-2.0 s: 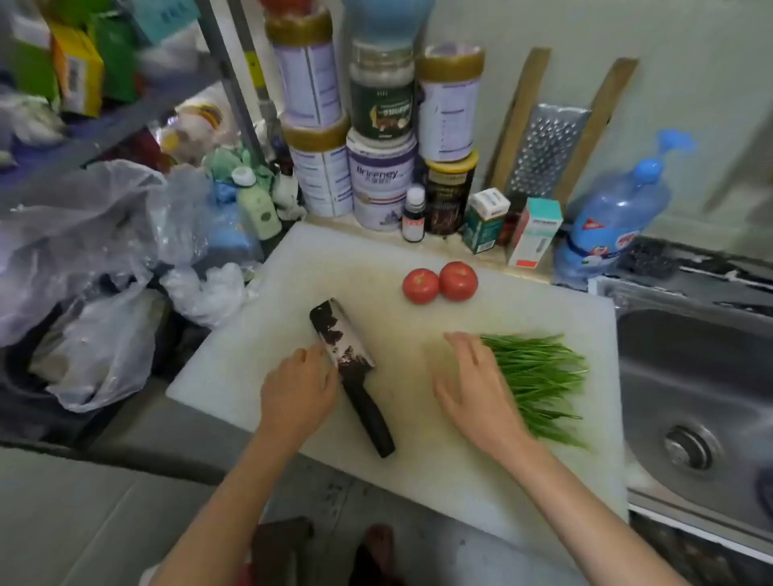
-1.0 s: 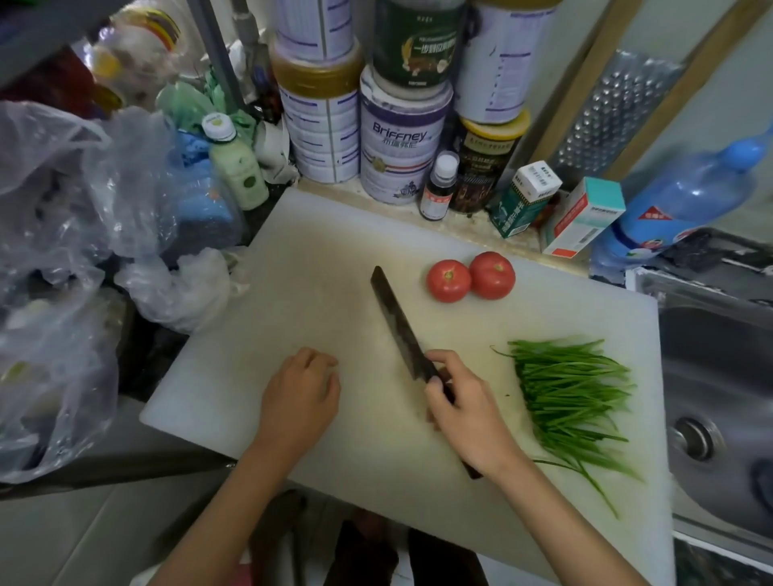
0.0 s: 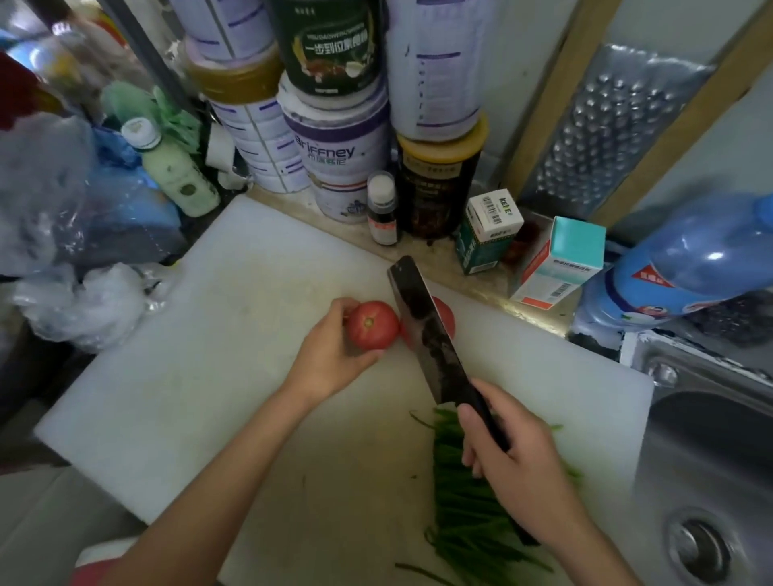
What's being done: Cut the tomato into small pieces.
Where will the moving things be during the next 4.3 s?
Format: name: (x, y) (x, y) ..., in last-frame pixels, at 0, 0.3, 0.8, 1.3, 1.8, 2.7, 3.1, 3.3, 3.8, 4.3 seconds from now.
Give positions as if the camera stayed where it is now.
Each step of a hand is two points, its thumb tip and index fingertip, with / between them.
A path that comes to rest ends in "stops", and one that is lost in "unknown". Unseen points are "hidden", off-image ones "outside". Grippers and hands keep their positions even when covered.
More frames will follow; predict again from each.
black-handled cleaver: (449, 372) (428, 384) (229, 429) (202, 392) (183, 406) (206, 380) (215, 380) (231, 396) (238, 387) (245, 392)
red tomato: (373, 325) (350, 354) (241, 398) (226, 378) (232, 378) stops
left hand: (384, 353)/(359, 304) (363, 382)/(339, 325) (263, 424)/(238, 374) (235, 405)/(224, 348) (236, 406)/(235, 359) (238, 401)/(233, 359) stops
right hand: (459, 415)/(448, 381) (441, 424)/(428, 393) (255, 467)/(245, 438) (226, 423)/(224, 399) (209, 449)/(214, 416) (226, 425)/(230, 412) (242, 426)/(244, 417) (253, 440)/(257, 433) (263, 430)/(259, 421) (257, 419)/(269, 413)

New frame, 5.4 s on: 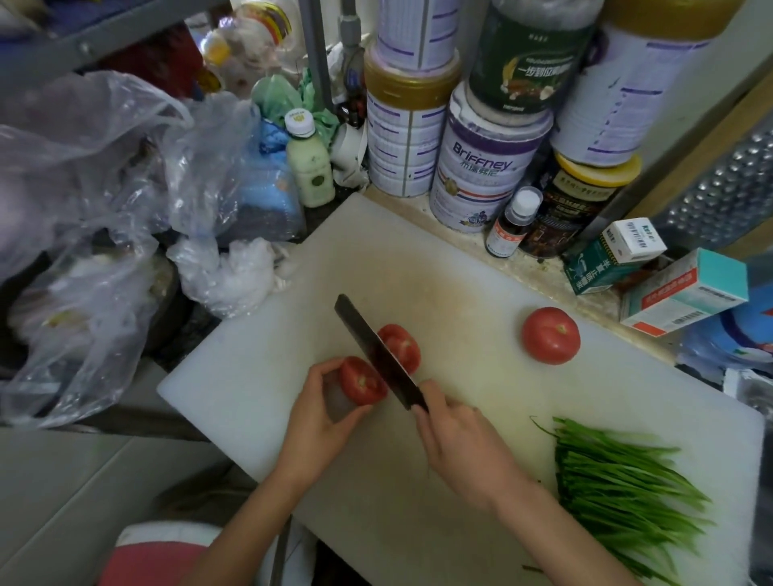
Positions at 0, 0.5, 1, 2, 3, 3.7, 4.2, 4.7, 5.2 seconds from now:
black-handled cleaver: (401, 384) (443, 414) (421, 406) (415, 410) (406, 410) (419, 414) (397, 416) (388, 410) (397, 403)
red tomato: (362, 381) (365, 396) (362, 392) (360, 395) (353, 396) (364, 395) stops
left hand: (373, 406)/(350, 364) (363, 427)/(347, 374) (368, 417)/(347, 366) (365, 422)/(352, 378) (357, 419)/(349, 377) (366, 422)/(353, 383) (369, 421)/(355, 386) stops
right hand: (412, 404)/(411, 394) (464, 434)/(456, 455) (438, 424)/(428, 428) (429, 436)/(418, 440) (422, 425)/(420, 446) (439, 456)/(428, 448) (406, 458)/(405, 447) (399, 452)/(403, 443) (412, 431)/(409, 433)

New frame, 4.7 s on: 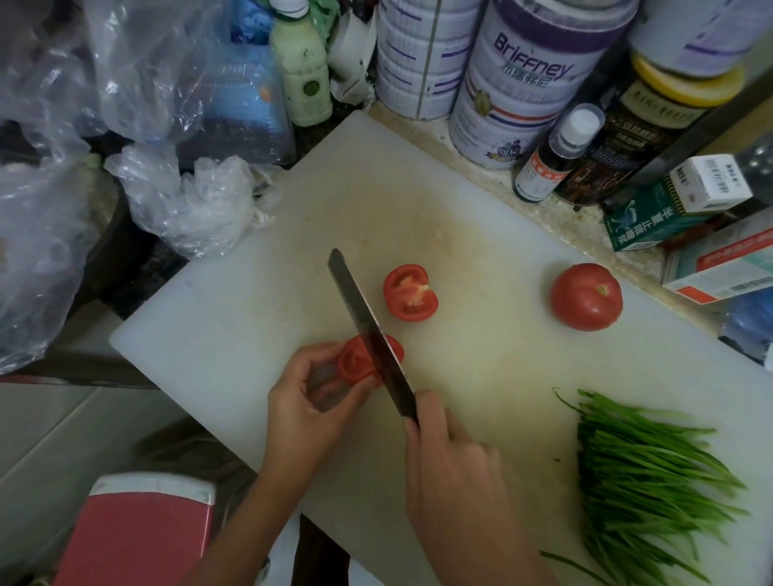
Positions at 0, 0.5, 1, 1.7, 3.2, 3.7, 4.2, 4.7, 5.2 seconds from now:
black-handled cleaver: (394, 378) (406, 372) (435, 386) (414, 379) (421, 410) (421, 408) (412, 403) (405, 404) (386, 379)
red tomato: (366, 360) (359, 360) (362, 360) (354, 360) (361, 384) (352, 375) (343, 366) (358, 372) (358, 372)
small tomato stem piece: hidden hidden hidden hidden hidden hidden hidden (336, 389) (300, 364)
left hand: (375, 387)/(354, 349) (373, 386)/(353, 350) (368, 386)/(350, 347) (359, 383)/(350, 341) (352, 393)/(357, 379) (348, 406)/(357, 392) (354, 404)/(361, 395) (348, 390)/(345, 382) (272, 347)/(268, 333)
right hand: (405, 429)/(410, 420) (424, 408)/(420, 408) (456, 426)/(443, 419) (434, 404)/(424, 418) (439, 427)/(429, 437) (436, 423)/(445, 453) (428, 422)/(432, 443) (424, 426)/(423, 443) (406, 398)/(404, 415)

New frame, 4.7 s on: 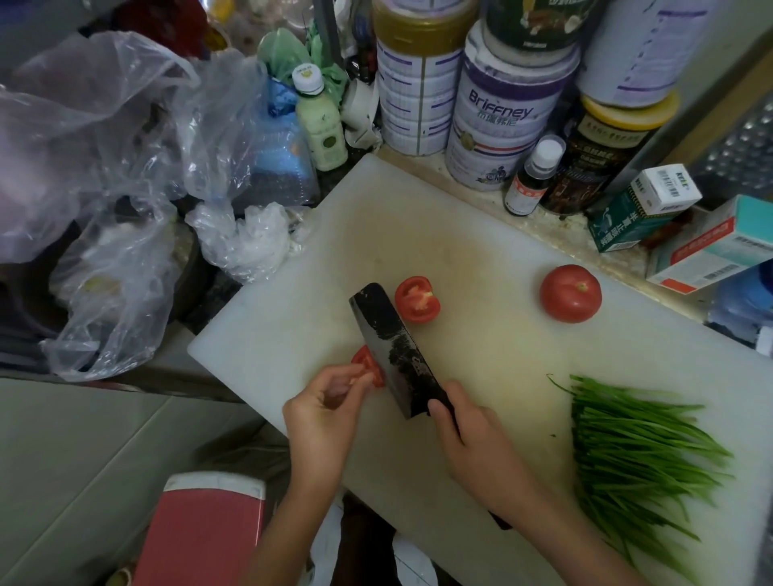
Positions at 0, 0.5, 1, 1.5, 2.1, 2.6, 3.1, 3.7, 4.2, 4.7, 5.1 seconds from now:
black-handled cleaver: (413, 384) (393, 360) (460, 320) (519, 311) (469, 299) (462, 285) (459, 286) (474, 303) (456, 300) (463, 297) (480, 293)
red tomato half: (417, 300) (417, 300) (417, 300) (427, 286) (416, 284) (414, 279) (412, 281) (416, 278) (427, 275) (416, 280) (424, 278)
small tomato stem piece: (360, 377) (331, 361) (307, 347) stops
left hand: (369, 377)/(366, 369) (308, 348)/(305, 338) (387, 311)/(366, 294) (436, 293)/(411, 261) (414, 310)/(411, 270) (414, 295)/(411, 265) (411, 294)/(407, 267) (425, 296)/(413, 277) (430, 298)/(415, 281) (425, 300)/(414, 282) (421, 299)/(414, 272)
right hand: (428, 400)/(428, 414) (408, 373)/(408, 386) (472, 335)/(471, 353) (534, 330)/(538, 346) (481, 321)/(478, 333) (473, 309)/(466, 315) (468, 310)/(464, 315) (489, 331)/(485, 335) (461, 328)/(471, 332) (471, 321)/(472, 325) (494, 316)/(487, 325)

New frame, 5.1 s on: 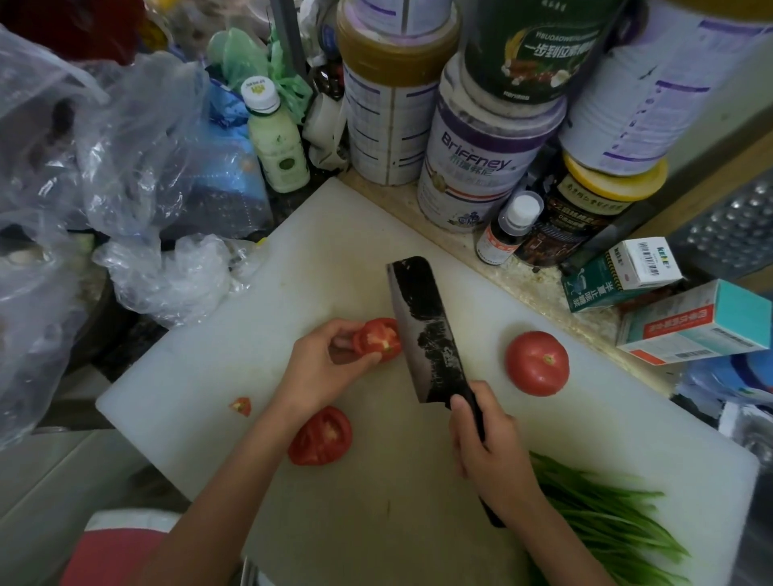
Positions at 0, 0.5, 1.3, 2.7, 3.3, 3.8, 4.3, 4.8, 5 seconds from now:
black-handled cleaver: (437, 369) (425, 373) (420, 369) (418, 386) (406, 393) (395, 391) (381, 403) (356, 431) (356, 446)
red tomato half: (378, 340) (372, 340) (364, 338) hidden hidden hidden (365, 370) stops
small tomato stem piece: hidden hidden hidden hidden hidden hidden (324, 371) (241, 407) (243, 406)
left hand: (375, 358)/(368, 330) (373, 354)/(368, 323) (367, 345)/(369, 320) (356, 364)/(377, 343) (346, 392)/(360, 375) (346, 386)/(348, 386) (316, 374)/(305, 372) (240, 404)/(234, 409) (230, 403)/(230, 399)
right hand: (450, 399)/(442, 408) (435, 403)/(430, 413) (431, 390)/(429, 411) (431, 401)/(432, 424) (419, 405)/(423, 427) (409, 406)/(413, 423) (396, 418)/(396, 437) (372, 457)/(374, 472) (375, 471)/(370, 494)

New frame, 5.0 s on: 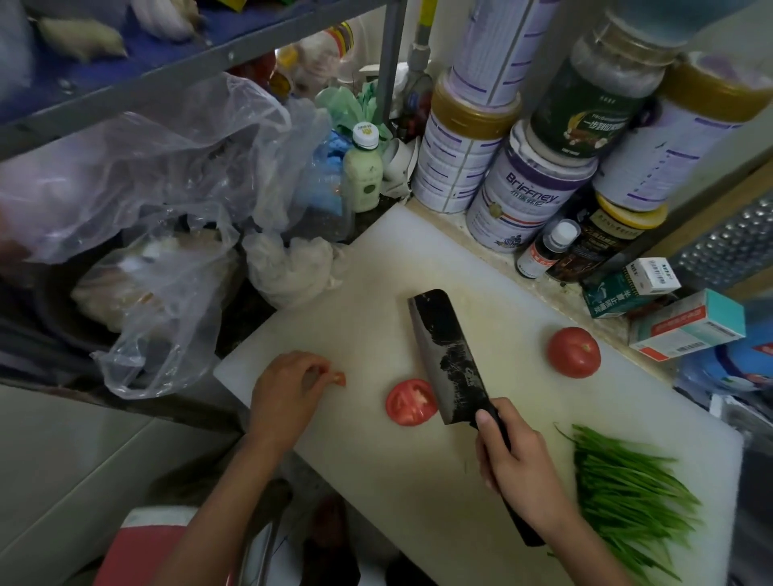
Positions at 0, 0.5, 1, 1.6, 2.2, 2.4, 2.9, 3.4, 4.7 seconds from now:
black-handled cleaver: (461, 395) (525, 406) (649, 393) (663, 393) (569, 402) (529, 389) (493, 361) (487, 371) (465, 360)
left hand: (332, 373)/(331, 371) (395, 350)/(402, 342) (564, 364)/(541, 318) (584, 370)/(553, 320) (450, 376)/(441, 326) (451, 369)/(442, 332) (451, 367)/(453, 335) (449, 364)/(449, 335) (440, 365)/(445, 338)
right hand: (478, 414)/(477, 429) (536, 427)/(536, 447) (659, 413)/(651, 420) (676, 412)/(665, 411) (581, 423)/(573, 427) (537, 414)/(531, 410) (500, 392)/(493, 374) (492, 397)/(491, 391) (466, 386)/(471, 380)

